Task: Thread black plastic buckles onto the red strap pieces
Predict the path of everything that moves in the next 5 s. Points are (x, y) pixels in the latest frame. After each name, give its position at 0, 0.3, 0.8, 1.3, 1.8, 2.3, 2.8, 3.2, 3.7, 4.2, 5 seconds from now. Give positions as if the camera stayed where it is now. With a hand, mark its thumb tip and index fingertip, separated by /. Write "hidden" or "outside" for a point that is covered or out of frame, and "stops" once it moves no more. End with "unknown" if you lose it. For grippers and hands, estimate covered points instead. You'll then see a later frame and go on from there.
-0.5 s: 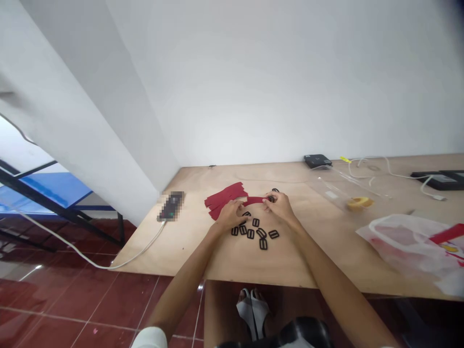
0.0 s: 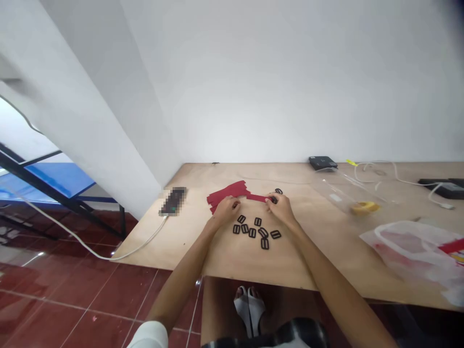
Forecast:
red strap piece: (257, 197) (255, 198) (251, 197) (248, 196) (249, 196) (250, 201) (252, 206) (246, 200) (246, 206) (249, 204) (250, 202)
black plastic loop buckle: (273, 199) (272, 201) (270, 200) (267, 202) (266, 203) (264, 203) hidden hidden hidden hidden (238, 203)
black plastic slider buckle: (236, 204) (236, 205) (237, 196) (236, 194) (237, 194) (244, 200) (249, 206) (253, 201) (252, 203) (251, 205) (242, 203)
left hand: (238, 204)/(240, 206) (238, 206)/(240, 204) (237, 198)/(238, 194) (238, 194)/(240, 189) (239, 195)/(240, 190) (244, 201)/(245, 195) (246, 204)/(247, 203) (232, 197)/(240, 195) (246, 202)/(244, 208) (247, 204)/(244, 208) (247, 207)/(246, 198)
right hand: (267, 200)/(265, 199) (266, 200)/(263, 198) (261, 199)/(260, 198) (258, 199)/(256, 198) (258, 200)/(256, 198) (255, 202)/(252, 199) (249, 210)/(247, 202) (250, 207)/(252, 200) (251, 208)/(251, 200) (246, 211)/(245, 203) (257, 201)/(260, 200)

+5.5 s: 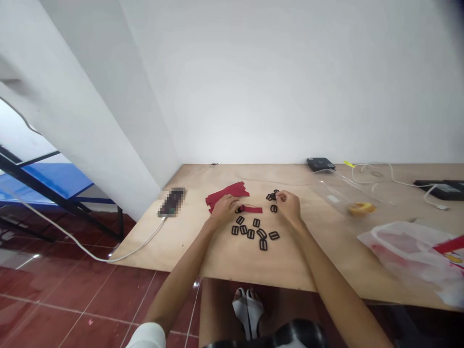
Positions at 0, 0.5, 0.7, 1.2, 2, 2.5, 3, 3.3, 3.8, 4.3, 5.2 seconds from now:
red strap piece: hidden hidden hidden (243, 206) (246, 206) (237, 215) (246, 207) (248, 203) (247, 206) (255, 197) (252, 196)
black plastic loop buckle: (274, 208) (273, 206) (272, 203) (260, 203) (259, 203) (249, 208) (257, 206) (263, 202) (263, 205) (273, 199) (271, 200)
black plastic slider buckle: (240, 219) (240, 219) (240, 219) (240, 219) (240, 219) (240, 219) (240, 219) (240, 219) (240, 219) (240, 218) (237, 198)
left hand: (240, 204)/(240, 202) (231, 202)/(231, 199) (231, 202)/(232, 198) (242, 207)/(244, 206) (242, 206)/(243, 204) (246, 212)/(249, 205) (244, 211)/(246, 199) (241, 205)/(241, 195) (242, 204)/(241, 203) (245, 221)/(241, 217) (236, 199)/(239, 198)
right hand: (277, 198)/(274, 197) (270, 209)/(272, 206) (270, 206)/(269, 204) (262, 202)/(261, 200) (259, 202)/(260, 200) (245, 214)/(249, 209) (251, 208)/(252, 205) (257, 202)/(258, 201) (254, 205)/(255, 203) (267, 200)/(265, 199) (261, 199)/(261, 198)

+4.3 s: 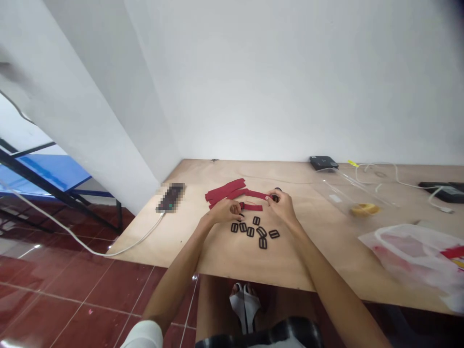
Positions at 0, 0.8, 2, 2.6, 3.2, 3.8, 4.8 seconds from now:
red strap piece: (256, 194) (253, 193) (254, 194) (250, 195) (250, 195) (251, 198) (245, 202)
black plastic loop buckle: (274, 197) (272, 198) (271, 199) (268, 199) (267, 200) (267, 200) (254, 204)
black plastic slider buckle: (240, 216) (237, 195) (237, 205) (238, 193) (238, 193) (241, 196) (239, 201)
left hand: (245, 219)/(240, 214) (236, 196)/(239, 195) (236, 209)/(238, 204) (239, 194)/(239, 191) (239, 195)/(239, 190) (241, 199)/(242, 194) (238, 200)/(242, 199)
right hand: (267, 197)/(266, 197) (262, 197)/(262, 195) (262, 197)/(262, 196) (259, 198)/(259, 196) (259, 198)/(258, 197) (258, 199)/(257, 198) (248, 209)/(250, 200)

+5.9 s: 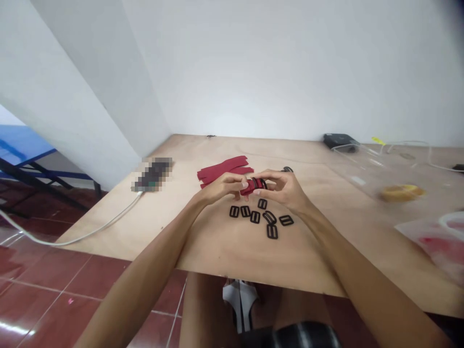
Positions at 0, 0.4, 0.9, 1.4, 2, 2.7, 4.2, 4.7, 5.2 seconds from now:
red strap piece: (249, 188) (251, 191) (253, 185) (258, 184) (262, 184) (264, 193) stops
black plastic loop buckle: (263, 184) hidden hidden hidden (241, 183) (245, 193) stops
smartphone with charging cable: (152, 175) (152, 175) (152, 175) (152, 175) (152, 175) (157, 175) (148, 205) stops
left hand: (250, 186)/(245, 193) (251, 194)/(243, 197) (248, 180)/(246, 190) (251, 185)/(247, 189) (250, 182)/(251, 180) (165, 181)/(144, 169) (144, 209)/(132, 192) unknown
right hand: (256, 192)/(251, 179) (252, 200)/(247, 186) (253, 193)/(250, 180) (250, 190)/(249, 179) (267, 177)/(272, 177) (271, 184)/(272, 188) unknown

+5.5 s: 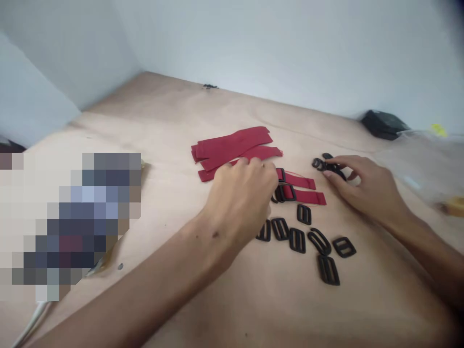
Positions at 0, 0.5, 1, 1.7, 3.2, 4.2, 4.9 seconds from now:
red strap piece: (246, 159) (250, 157) (264, 162) (292, 193) (300, 189) (302, 184) (318, 183)
black plastic loop buckle: (335, 170) (329, 172) (336, 173) (322, 175) hidden (349, 193) (379, 201)
black plastic slider buckle: (280, 229) (280, 229) (280, 229) (280, 229) (280, 229) (280, 229) (277, 175)
left hand: (268, 181)/(264, 184) (252, 167)/(249, 162) (261, 168)/(264, 169) (280, 188)/(289, 194) (278, 181)/(280, 182) (290, 209)/(283, 189) (294, 185)/(290, 171)
right hand: (329, 173)/(325, 163) (340, 173)/(331, 162) (339, 173)/(343, 163) (326, 181)/(329, 172) unknown

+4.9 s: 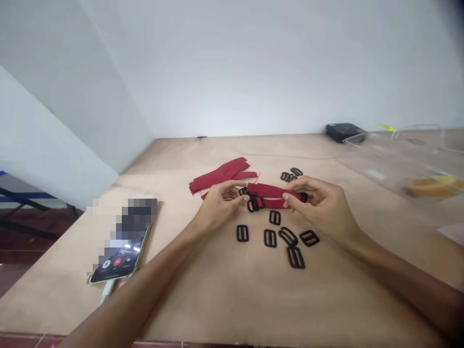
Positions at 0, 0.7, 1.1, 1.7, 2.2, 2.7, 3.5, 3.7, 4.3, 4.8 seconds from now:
red strap piece: (271, 191) (271, 192) (268, 192) (260, 205) (254, 205) (259, 206) (263, 214) (266, 214) (276, 211) (266, 207)
black plastic loop buckle: (302, 196) (304, 198) (301, 199) (288, 205) hidden hidden hidden hidden (251, 206) (238, 208)
black plastic slider buckle: (244, 191) (246, 191) (250, 191) (260, 202) (273, 208) (276, 206) (272, 211) (267, 214) (264, 212) (250, 203)
left hand: (250, 196)/(250, 187) (255, 195)/(252, 186) (254, 198)/(252, 186) (267, 215)/(262, 193) (248, 196)/(265, 202) (253, 204)/(252, 209) (264, 213)/(255, 220) (267, 214)/(257, 219) (276, 230)/(270, 206) (261, 218)/(257, 201)
right hand: (285, 194)/(287, 191) (288, 196)/(287, 192) (289, 198)/(284, 194) (272, 209)/(270, 202) (277, 211)/(268, 197) (275, 217)/(268, 199) (274, 221)/(265, 202) (272, 226)/(259, 205) (268, 214)/(271, 208) (275, 209)/(280, 204)

